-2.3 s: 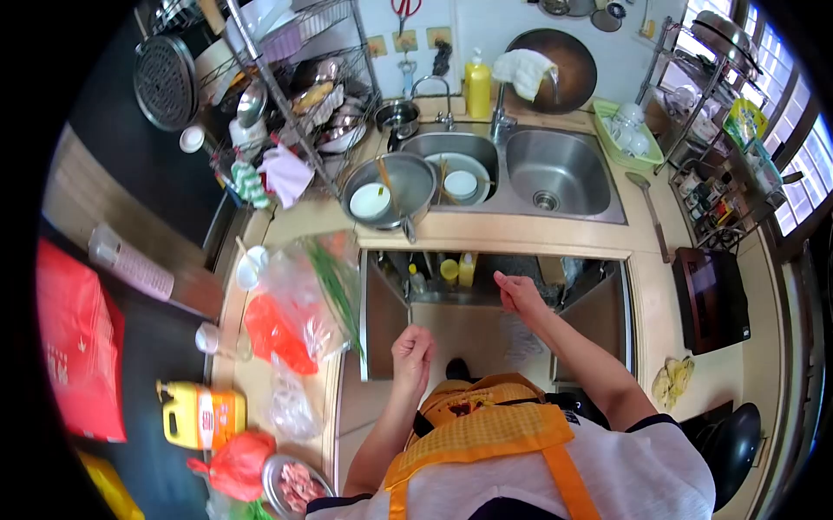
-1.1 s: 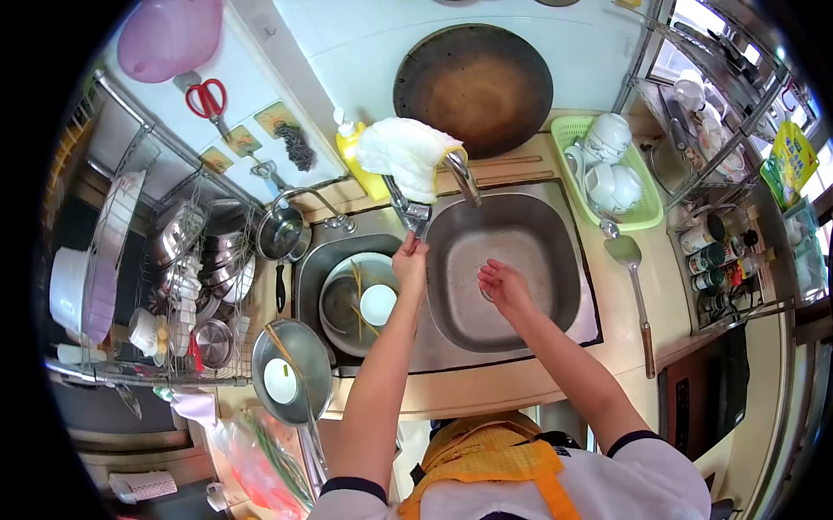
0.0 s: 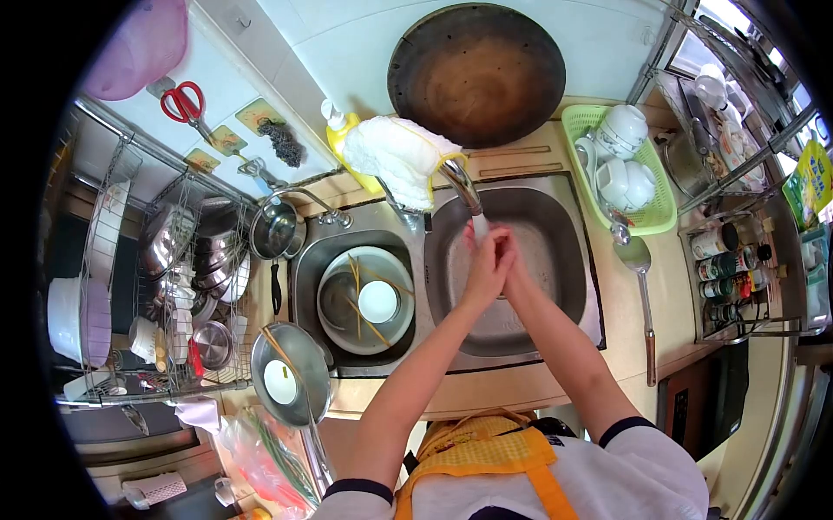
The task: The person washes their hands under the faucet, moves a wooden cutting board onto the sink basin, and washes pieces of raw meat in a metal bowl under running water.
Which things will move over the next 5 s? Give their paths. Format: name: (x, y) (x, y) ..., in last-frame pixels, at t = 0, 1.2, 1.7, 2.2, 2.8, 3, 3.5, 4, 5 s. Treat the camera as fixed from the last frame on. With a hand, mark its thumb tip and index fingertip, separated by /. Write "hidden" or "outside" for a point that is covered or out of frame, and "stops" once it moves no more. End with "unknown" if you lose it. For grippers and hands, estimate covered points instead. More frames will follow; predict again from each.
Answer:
dark round wok: (476, 77) (476, 77) (473, 74) (476, 87) (551, 167) (572, 281) (459, 405) (463, 346) (440, 356)
left hand: (511, 250)/(510, 235) (424, 243)/(427, 238) (431, 290)/(438, 274) (423, 367)/(425, 353) (403, 412)/(407, 402) (404, 418)/(408, 408) (397, 444)/(401, 432) (393, 446)/(392, 433) (293, 515)/(286, 511)
right hand: (499, 222)/(478, 220) (490, 163)/(479, 159) (498, 30)/outside (488, 53)/(515, 32) (550, 95)/(592, 95) (580, 210)/(623, 195) (479, 387)/(517, 367) (524, 309)/(525, 306) (453, 311)/(463, 296)

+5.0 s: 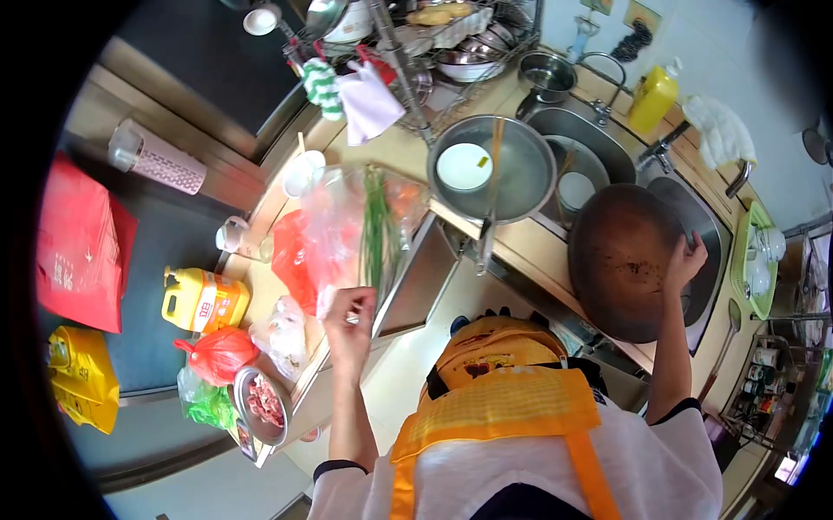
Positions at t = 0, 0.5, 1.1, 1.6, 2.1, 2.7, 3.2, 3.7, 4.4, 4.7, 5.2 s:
clear plastic bag with green onions: (362, 231) (354, 237) (358, 231) (366, 222) (357, 235) (351, 239) stops
small clear bag of garlic: (282, 335) (282, 335) (282, 335) (282, 335) (277, 331) (267, 347) (267, 347) (271, 341) (259, 310) stops
left hand: (372, 303)/(369, 292) (312, 295)/(308, 288) (321, 301)/(322, 289) (314, 254)/(302, 230) (279, 353)/(275, 344) (258, 372)/(249, 369) (274, 433)/(290, 441) (302, 359)/(258, 356) (262, 303)/(253, 305) (284, 380)/(294, 373) (285, 423)/(284, 418)
right hand: (681, 236)/(693, 233) (350, 306)/(334, 283) (365, 224)/(361, 220) (395, 209)/(382, 201) (339, 316)/(327, 296) (332, 334)/(322, 325) (328, 347)/(320, 340) (336, 351)/(331, 341) (345, 344)/(340, 334) (339, 351)/(335, 341) (339, 362)/(337, 353)

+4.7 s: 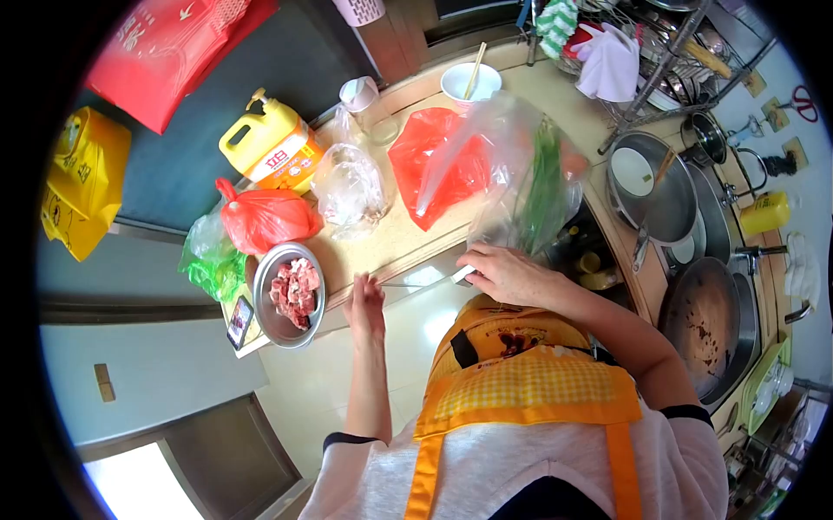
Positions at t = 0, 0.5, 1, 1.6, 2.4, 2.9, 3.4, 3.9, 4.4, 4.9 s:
metal bowl of raw meat: (289, 295) (288, 295) (303, 277) (644, 224) (756, 413) (745, 452) (747, 451) (745, 455) stops
small red chunk of raw meat: hidden hidden hidden (600, 232) (688, 363) (706, 403) (686, 409) stops
long chunk of raw meat: hidden hidden hidden (587, 198) hidden hidden (734, 417) (743, 425) (742, 436) (734, 423)
fat-edged chunk of raw meat: hidden hidden hidden (768, 467) (768, 467) (768, 467) (768, 467) (768, 467) (768, 467) (748, 466)
left hand: (352, 280)/(362, 275) (307, 325)/(307, 318) (315, 334)/(307, 321) (546, 255)/(536, 231) (726, 400)/(740, 396) (736, 424)/(740, 427) (738, 410)/(748, 421) (752, 424)/(754, 429) (751, 437)/(753, 440) (740, 445)/(736, 458)
right hand: (471, 278)/(467, 265) (463, 290)/(458, 278) (445, 295)/(438, 270) (651, 302)/(646, 271) (715, 445)/(720, 427) (702, 473)/(706, 460) (704, 470)/(703, 461) (702, 473)/(701, 465) (701, 477)/(701, 470) (703, 473)/(703, 464)

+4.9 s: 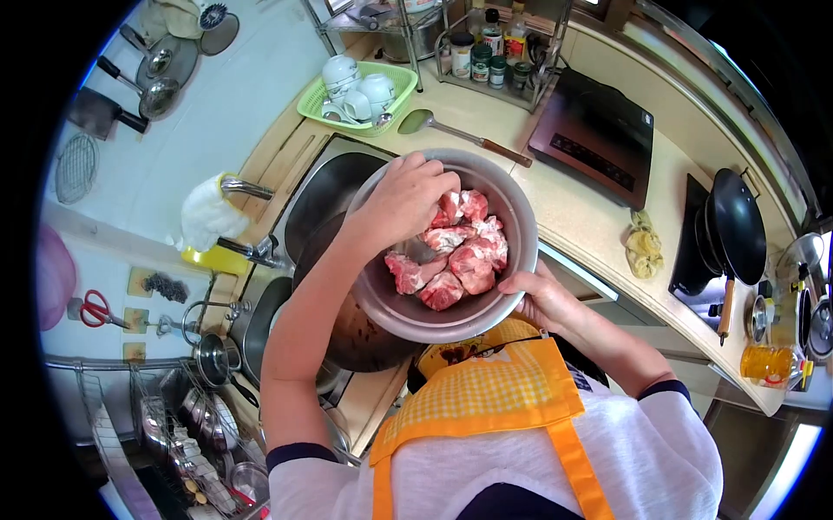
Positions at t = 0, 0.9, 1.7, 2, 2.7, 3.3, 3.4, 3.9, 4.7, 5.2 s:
metal bowl of raw meat: (442, 244) (435, 241) (446, 233) (453, 228) (454, 222) (451, 226) (453, 225) (452, 229) stops
fat-edged chunk of raw meat: (445, 207) (409, 192) (425, 183) (438, 180) stops
large pink chunk of raw meat: (474, 266) (474, 266) (474, 266) (487, 255) (460, 233) (450, 213) (444, 214) hidden hidden (489, 213)
marbled chunk of raw meat: (493, 242) (493, 242) (493, 242) (493, 242) (493, 242) (493, 242) (493, 242) (493, 242) (495, 227) (451, 174)
left hand: (429, 203)/(450, 192) (398, 194)/(400, 181) (450, 234)/(457, 214) (477, 262)/(493, 240) (452, 248)/(460, 233) (452, 229)/(436, 205) (446, 222)/(433, 194) (478, 230)/(495, 208) (490, 225)/(497, 215) (441, 174)/(452, 155)
right hand: (504, 281)/(490, 262) (497, 278)/(485, 259) (508, 269)/(493, 249) (511, 265)/(500, 250) (514, 259)/(502, 246) (513, 262)/(502, 247) stops

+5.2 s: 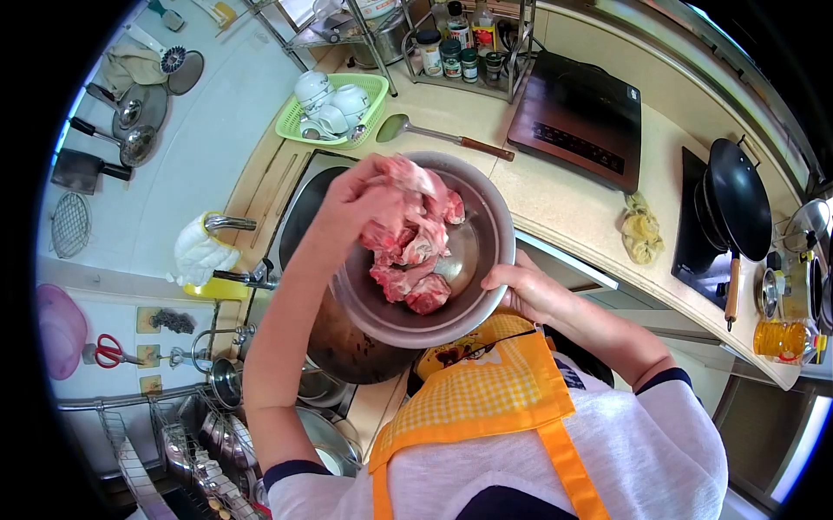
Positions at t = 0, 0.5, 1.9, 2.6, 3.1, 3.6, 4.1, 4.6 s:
metal bowl of raw meat: (420, 250) (422, 242) (427, 245) (425, 236) (427, 232) (413, 242) (400, 243) (383, 245)
large pink chunk of raw meat: (424, 243) (424, 243) (424, 243) (435, 236) (395, 198) (440, 330) (405, 283) (368, 245)
marbled chunk of raw meat: (411, 190) (384, 238) hidden hidden hidden hidden hidden hidden
small round chunk of raw meat: (452, 207) (452, 207) (420, 193) (441, 204) stops
left hand: (395, 195)/(405, 173) (393, 242)/(395, 225) (415, 189)/(410, 175) (442, 245)/(447, 219) (376, 232)/(357, 196) (388, 349)/(268, 268) (400, 230)/(322, 230) (398, 245)/(392, 223)
right hand: (485, 279)/(475, 255) (486, 273)/(478, 248) (491, 272)/(481, 255) (489, 265)/(482, 245) (492, 262)/(479, 244) (490, 270)/(479, 244) (481, 270)/(467, 247) (442, 261)/(436, 249)

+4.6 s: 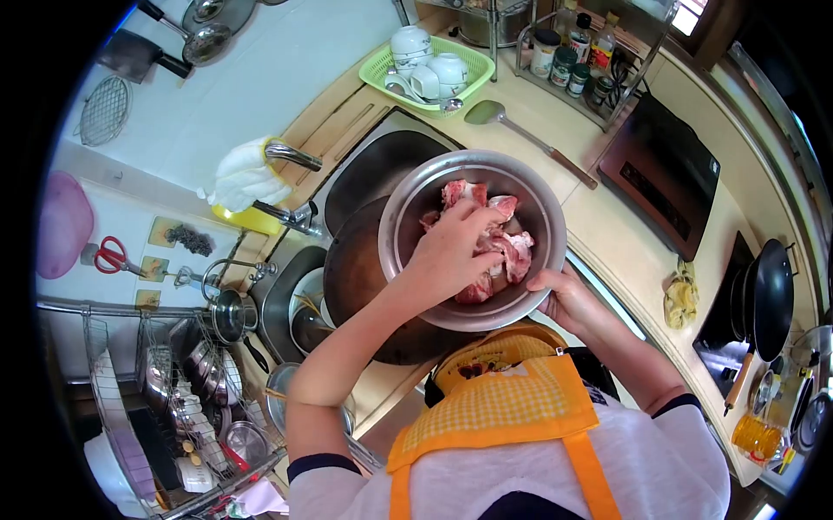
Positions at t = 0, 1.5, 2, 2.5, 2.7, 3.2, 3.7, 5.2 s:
metal bowl of raw meat: (472, 240) (445, 242) (444, 244) (440, 246) (431, 242) (392, 200) (368, 193) (367, 194)
large pink chunk of raw meat: (487, 247) (448, 257) (452, 264) (405, 237) (389, 228) (351, 206) (351, 206) hidden
left hand: (498, 250)/(498, 225) (443, 247)/(446, 221) (447, 265)/(453, 241) (473, 259)/(481, 243) (465, 255)/(468, 235) (310, 231)/(311, 236) (322, 222)/(320, 227) (371, 193)/(369, 188)
right hand: (531, 279)/(524, 262) (502, 284)/(495, 262) (501, 286)/(495, 262) (497, 286)/(490, 266) (488, 279)/(483, 261) (429, 228)/(425, 215) (397, 217)/(395, 208) (394, 219)/(392, 210)

